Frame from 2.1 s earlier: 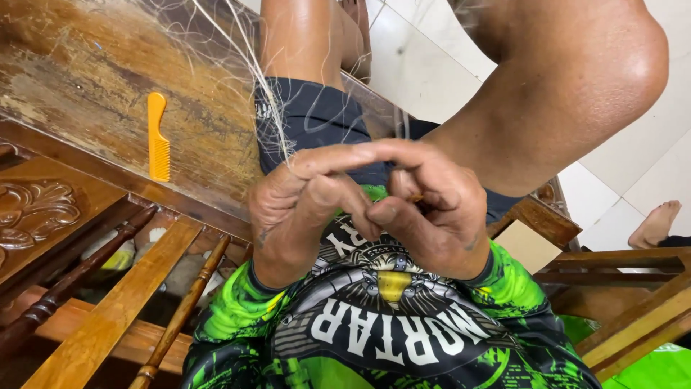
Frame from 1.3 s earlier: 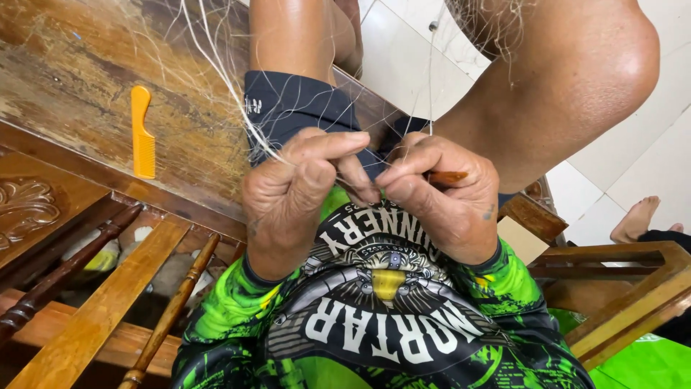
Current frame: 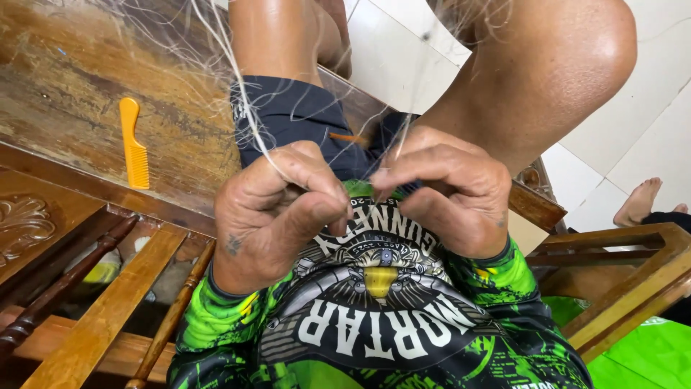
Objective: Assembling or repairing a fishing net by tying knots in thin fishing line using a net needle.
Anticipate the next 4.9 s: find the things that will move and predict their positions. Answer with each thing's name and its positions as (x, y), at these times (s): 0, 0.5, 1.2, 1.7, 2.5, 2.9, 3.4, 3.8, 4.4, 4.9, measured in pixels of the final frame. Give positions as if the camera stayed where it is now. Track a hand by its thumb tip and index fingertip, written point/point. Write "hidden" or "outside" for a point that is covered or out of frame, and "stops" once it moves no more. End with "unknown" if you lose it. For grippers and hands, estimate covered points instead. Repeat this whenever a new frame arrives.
clear fishing net with white edge cord: (257, 130) (227, 135) (196, 134) (147, 151) (53, 144) (144, 117) (136, 142) (131, 143) (103, 157) (101, 142)
orange net needle: (348, 138) hidden hidden hidden (571, 275) (569, 287) (558, 307) (397, 221) (367, 202) (444, 262)
left hand: (334, 200)/(337, 209) (304, 198)/(314, 199) (282, 186)/(298, 186) (234, 204)/(271, 196) (148, 175)/(209, 134) (223, 164)/(275, 112) (222, 205)/(278, 147) (242, 221)/(273, 163) (230, 216)/(256, 193) (201, 176)/(232, 147)
right hand: (401, 199)/(378, 181) (335, 164)/(326, 111) (466, 267)/(452, 227) (599, 253)/(594, 233) (536, 242)/(587, 248) (548, 267)/(565, 239) (553, 279)/(551, 250) (366, 220)/(367, 170) (389, 176)/(399, 187) (623, 357)/(598, 357)

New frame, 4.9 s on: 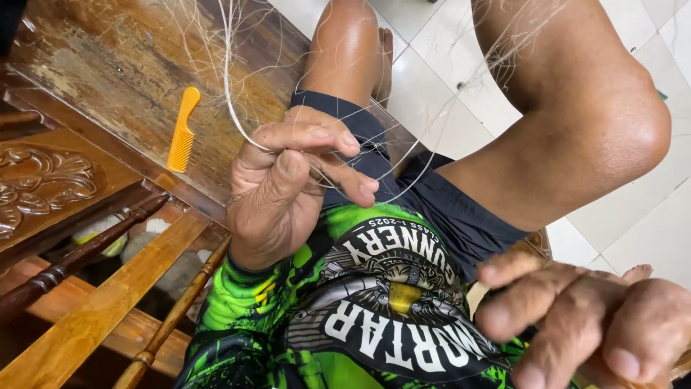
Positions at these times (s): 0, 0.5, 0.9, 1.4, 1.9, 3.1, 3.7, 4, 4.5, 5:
clear fishing net with white edge cord: (233, 113) (226, 113) (243, 114) (268, 110) (271, 111) (275, 106) (296, 122) (295, 123) (295, 132) (314, 131)
orange net needle: (505, 268) (604, 350) (567, 330) (616, 372) (609, 295) (525, 281) (397, 249) (421, 273) (443, 226) (460, 213)
left hand: (298, 158)/(330, 140) (291, 166)/(321, 145) (306, 167)/(339, 149) (325, 160)/(354, 143) (326, 158)/(361, 141) (316, 149)/(359, 131) (339, 186)/(385, 166) (338, 185)/(383, 171) (349, 213)/(387, 202) (375, 213)/(405, 192)
right hand: (650, 365)/(624, 368) (587, 343)/(593, 328) (556, 316)/(556, 316) (623, 365)/(594, 343) (588, 335)/(573, 307) (526, 275)/(530, 268) (406, 198)/(392, 185) (420, 225)/(412, 208) (409, 233)/(387, 209) (409, 213)/(410, 203)

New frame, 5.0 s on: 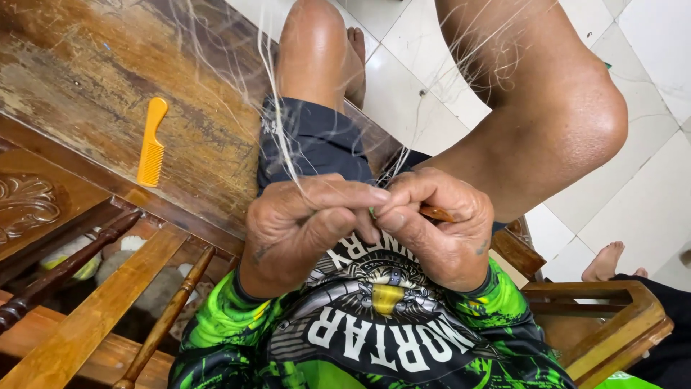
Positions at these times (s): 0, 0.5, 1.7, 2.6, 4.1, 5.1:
clear fishing net with white edge cord: (283, 140) (294, 135) (293, 122) (314, 117) (305, 133) (336, 119)
orange net needle: (436, 213) (425, 204) (429, 196) (443, 211) (457, 196) (435, 200)
left hand: (350, 220)/(380, 196) (366, 219)/(379, 182) (348, 197)/(353, 191) (365, 168)/(364, 184) (383, 197)/(388, 189) (380, 167)/(384, 168)
right hand: (386, 216)/(386, 206) (384, 214)/(371, 184) (389, 194)/(371, 144) (390, 204)/(393, 204) (412, 186)/(409, 183) (400, 183)/(400, 182)

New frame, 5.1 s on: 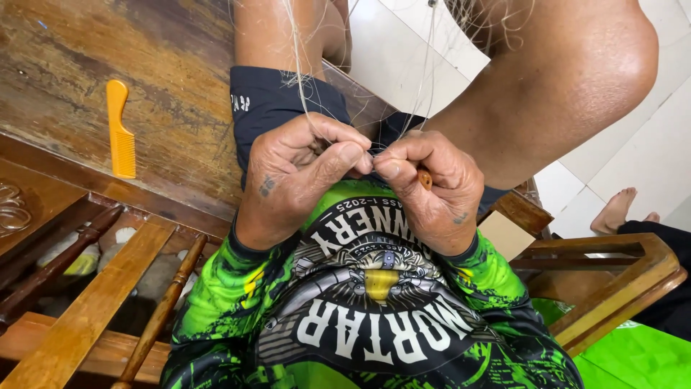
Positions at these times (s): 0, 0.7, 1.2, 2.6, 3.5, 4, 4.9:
clear fishing net with white edge cord: (301, 92) (307, 108) (277, 103) (236, 94) (232, 81) (234, 78) (251, 102)
orange net needle: (425, 178) (449, 192) outside hidden hidden (364, 262) (370, 173)
left hand: (357, 146)/(364, 145) (357, 184)/(359, 192) (320, 184)/(330, 193) (342, 183)/(346, 175) (327, 182)/(326, 173) (307, 163)/(309, 169) (331, 185)/(339, 190)
right hand: (384, 161)/(384, 160) (401, 188)/(409, 158) (333, 378)/(311, 361) outside unknown

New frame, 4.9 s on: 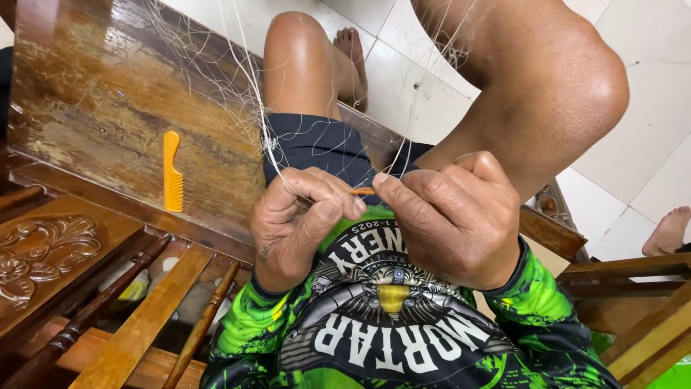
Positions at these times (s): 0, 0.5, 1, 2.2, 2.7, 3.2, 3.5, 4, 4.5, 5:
clear fishing net with white edge cord: (268, 140) (289, 141) (300, 134) (289, 138) (253, 140) (255, 138) (263, 131) (285, 126) stops
orange net needle: (365, 191) (363, 206) (380, 203) (339, 371) (346, 267) (352, 183) (349, 200) (373, 197) (411, 342) (497, 280)
left hand: (331, 202)/(340, 207) (335, 202)/(343, 209) (351, 201)/(351, 204) (369, 221)/(355, 211) (322, 200)/(323, 196) (318, 193)/(329, 198) (317, 188)/(326, 194) (337, 191)/(342, 191) (341, 195)/(342, 196) (344, 200)/(348, 200)
right hand: (400, 191)/(380, 176) (382, 206)/(375, 193) (335, 216)/(401, 219) (350, 362)/(331, 377) (387, 219)/(382, 209) (391, 185)/(370, 172) (368, 194)/(370, 191) (316, 211)/(316, 222) (410, 341)/(398, 357) (458, 365)/outside

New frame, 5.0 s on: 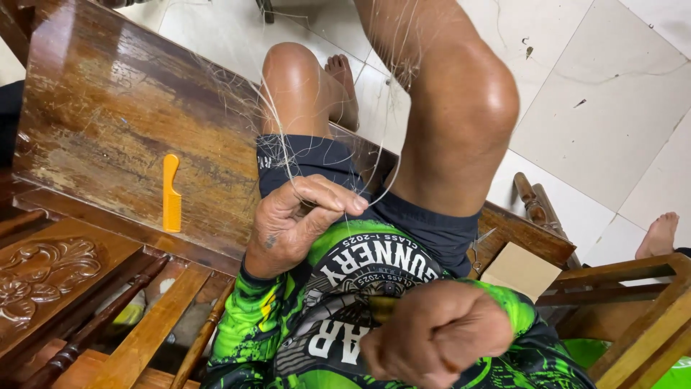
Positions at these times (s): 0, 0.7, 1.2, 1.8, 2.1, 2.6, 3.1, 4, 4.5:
clear fishing net with white edge cord: (284, 146) (283, 138) (289, 137) (283, 147) (305, 148) (276, 148) (283, 155) (309, 149) (300, 146)
orange net needle: (473, 270) (647, 102) (475, 193) (512, 212) (527, 220) (420, 208) (356, 202) (376, 240) (395, 240)
left hand: (337, 209)/(340, 209) (345, 204)/(327, 203) (351, 192)/(333, 193) (320, 183)/(332, 192) (330, 181)/(339, 180) (303, 183)/(314, 191) (307, 196)/(318, 206) (331, 187)/(359, 203) (326, 181)/(338, 194)
right hand: (445, 353)/(438, 380) (627, 124)/(631, 137) (472, 212)/(463, 232) (384, 228)/(390, 184) (584, 249)/(589, 227) (408, 189)/(380, 166) (368, 196)/(362, 161) (368, 272)/(373, 280) (406, 230)/(394, 230)

